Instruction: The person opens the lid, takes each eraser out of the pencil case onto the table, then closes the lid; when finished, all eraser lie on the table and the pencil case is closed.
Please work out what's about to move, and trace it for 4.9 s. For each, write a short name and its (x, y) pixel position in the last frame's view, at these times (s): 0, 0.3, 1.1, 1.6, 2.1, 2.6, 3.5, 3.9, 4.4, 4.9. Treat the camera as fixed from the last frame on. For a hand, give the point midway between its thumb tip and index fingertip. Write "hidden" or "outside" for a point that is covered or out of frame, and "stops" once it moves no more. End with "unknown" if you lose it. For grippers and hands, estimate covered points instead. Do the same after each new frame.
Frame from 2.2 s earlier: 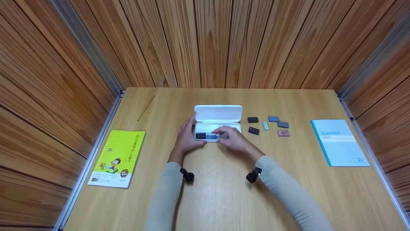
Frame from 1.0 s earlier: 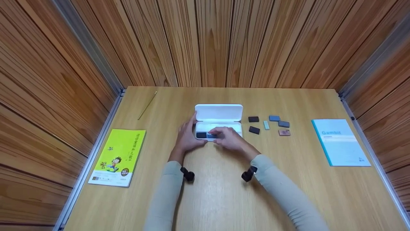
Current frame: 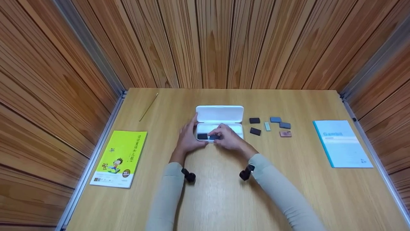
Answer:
blue eraser: (213, 137) (214, 137) (216, 134) (223, 133) (239, 131) (255, 130) (267, 139) stops
right hand: (214, 139) (215, 139) (219, 135) (226, 132) (242, 130) (259, 129) (270, 137) (271, 136) (270, 135) (259, 137)

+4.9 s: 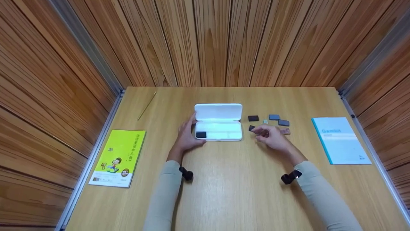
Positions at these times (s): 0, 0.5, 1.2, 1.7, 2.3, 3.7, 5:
black eraser: (201, 135) (201, 135) (201, 135) (201, 135) (201, 135) (201, 135) (209, 130)
right hand: (258, 135) (238, 135) (214, 135) (210, 135) (208, 135) (206, 136) (214, 131)

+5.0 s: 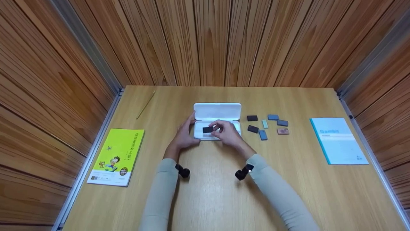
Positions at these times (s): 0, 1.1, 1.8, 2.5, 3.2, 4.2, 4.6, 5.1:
black eraser: (208, 130) (248, 121) (266, 127) (272, 135) stops
right hand: (213, 130) (254, 122) (273, 126) (277, 132) (277, 127) (253, 115) (244, 109) (240, 108)

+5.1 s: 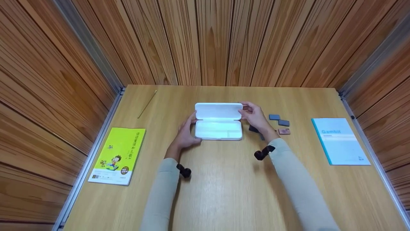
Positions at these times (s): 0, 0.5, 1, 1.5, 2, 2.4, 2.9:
right hand: (242, 107) (240, 112) (240, 115) (237, 122) (237, 130) (236, 133) (236, 134)

